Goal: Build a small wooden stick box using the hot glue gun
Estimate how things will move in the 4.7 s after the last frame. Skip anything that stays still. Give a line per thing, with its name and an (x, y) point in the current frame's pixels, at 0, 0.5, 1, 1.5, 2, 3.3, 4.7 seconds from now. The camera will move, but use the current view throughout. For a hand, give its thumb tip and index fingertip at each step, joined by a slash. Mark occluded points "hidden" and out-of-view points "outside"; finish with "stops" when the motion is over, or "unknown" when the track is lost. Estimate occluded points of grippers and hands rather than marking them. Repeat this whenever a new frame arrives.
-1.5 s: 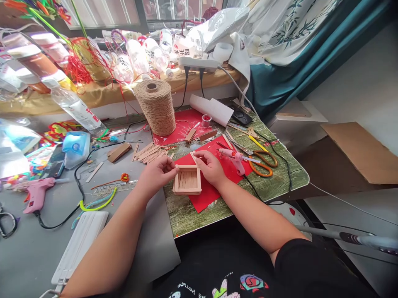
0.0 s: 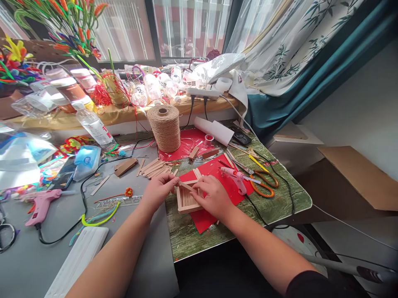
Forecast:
small wooden stick box: (188, 197) (188, 197) (188, 197) (188, 197) (188, 197) (188, 197) (160, 187)
flat wooden craft stick: (188, 187) (188, 183) (188, 183) (189, 182) (193, 187) (196, 192) (220, 177)
left hand: (180, 178)/(178, 185) (180, 186)/(174, 190) (180, 186)/(177, 186) (181, 184)/(179, 181) (183, 192)/(185, 185) (187, 195)/(183, 197) (173, 186)/(176, 181)
right hand: (193, 191)/(193, 190) (200, 184)/(195, 182) (198, 183)/(195, 178) (199, 183)/(197, 180) (206, 188)/(202, 182) (207, 195)/(201, 188) (217, 178)/(211, 175)

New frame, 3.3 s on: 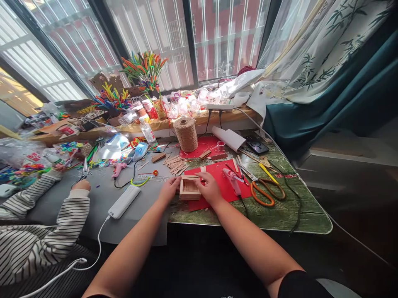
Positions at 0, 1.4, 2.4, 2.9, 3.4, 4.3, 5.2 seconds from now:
small wooden stick box: (190, 188) (172, 172) (191, 181) (189, 181) (188, 184) (195, 182) (188, 177)
flat wooden craft stick: (190, 177) (213, 172) hidden hidden hidden hidden hidden
left hand: (182, 177)/(183, 180) (177, 171)/(183, 170) (184, 177)/(183, 165) (185, 187)/(183, 169) (179, 178)/(183, 171) (187, 195)/(182, 171) (182, 186)/(176, 167)
right hand: (196, 180)/(194, 175) (208, 171)/(207, 170) (199, 176)/(197, 175) (194, 181)/(198, 167) (192, 185)/(196, 172) (196, 180)/(198, 168) (195, 179)/(193, 174)

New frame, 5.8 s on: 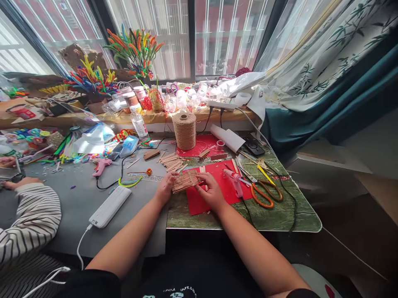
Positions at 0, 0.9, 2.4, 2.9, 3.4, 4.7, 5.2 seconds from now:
flat wooden craft stick: hidden hidden hidden hidden (183, 167) (194, 171) (194, 171)
left hand: (174, 176)/(178, 175) (184, 190)/(180, 169) (184, 185)/(182, 169) (182, 177)/(182, 176) (186, 159)/(185, 163) (190, 168)/(193, 170) (191, 169)/(194, 169)
right hand: (196, 186)/(196, 174) (195, 189)/(200, 173) (207, 178)/(206, 168) (203, 184)/(203, 181) (209, 180)/(208, 181) (202, 174)/(199, 172) (203, 173)/(200, 172)

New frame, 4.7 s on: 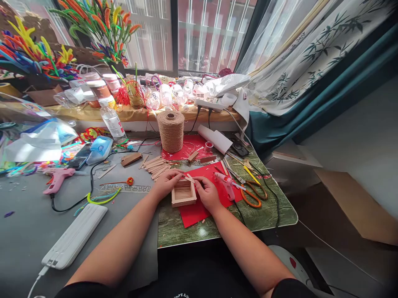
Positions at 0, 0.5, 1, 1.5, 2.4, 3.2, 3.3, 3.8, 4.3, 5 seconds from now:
left hand: (182, 176)/(185, 177) (183, 176)/(186, 176) (183, 180)/(186, 179) (183, 181)/(184, 181) (182, 183)/(182, 183) (184, 181)/(184, 180) (184, 180)/(184, 179) (182, 181)/(182, 181) (177, 183)/(175, 184) (170, 187)/(170, 186)

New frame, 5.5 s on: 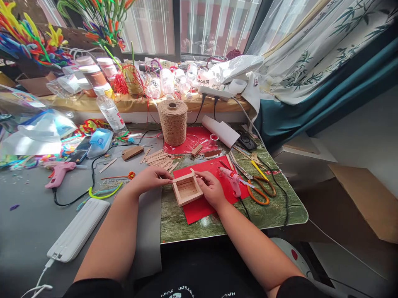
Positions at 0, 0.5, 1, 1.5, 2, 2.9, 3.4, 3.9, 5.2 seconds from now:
flat wooden craft stick: hidden hidden hidden (203, 179) (207, 185) (184, 198) (186, 199) (188, 198) (190, 197)
left hand: (173, 182)/(173, 181) (175, 181)/(176, 179) (175, 181)/(174, 182) (175, 181)/(174, 181) (175, 181)/(175, 181) (174, 173)/(175, 173) (174, 196)/(170, 196) (175, 203)/(174, 205) (179, 201)/(175, 206)
right hand: (198, 179)/(194, 173) (198, 179)/(195, 174) (197, 179)/(195, 176) (203, 178)/(200, 173) (213, 189)/(209, 185) (190, 198)/(186, 198) (200, 193)/(197, 188) (201, 197)/(197, 194) (203, 194)/(201, 190)

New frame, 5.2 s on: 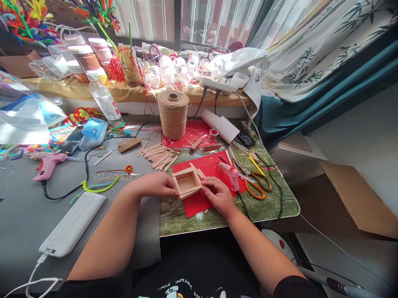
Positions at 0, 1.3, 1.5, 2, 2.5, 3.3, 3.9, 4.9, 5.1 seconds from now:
flat wooden craft stick: (170, 163) (170, 163) (172, 162) (188, 184) (191, 183) (189, 186) stops
left hand: (180, 194)/(175, 200) (167, 156)/(167, 164) (176, 167)/(175, 170) (183, 185)/(181, 183) (182, 188)/(179, 184) (177, 191)/(179, 188) stops
right hand: (204, 188)/(201, 184) (221, 192)/(217, 188) (219, 189)/(214, 186) (201, 183)/(197, 177) (205, 179)/(202, 178) (202, 189)/(198, 178) (202, 188)/(199, 181) (202, 188)/(199, 181) (205, 186)/(201, 181)

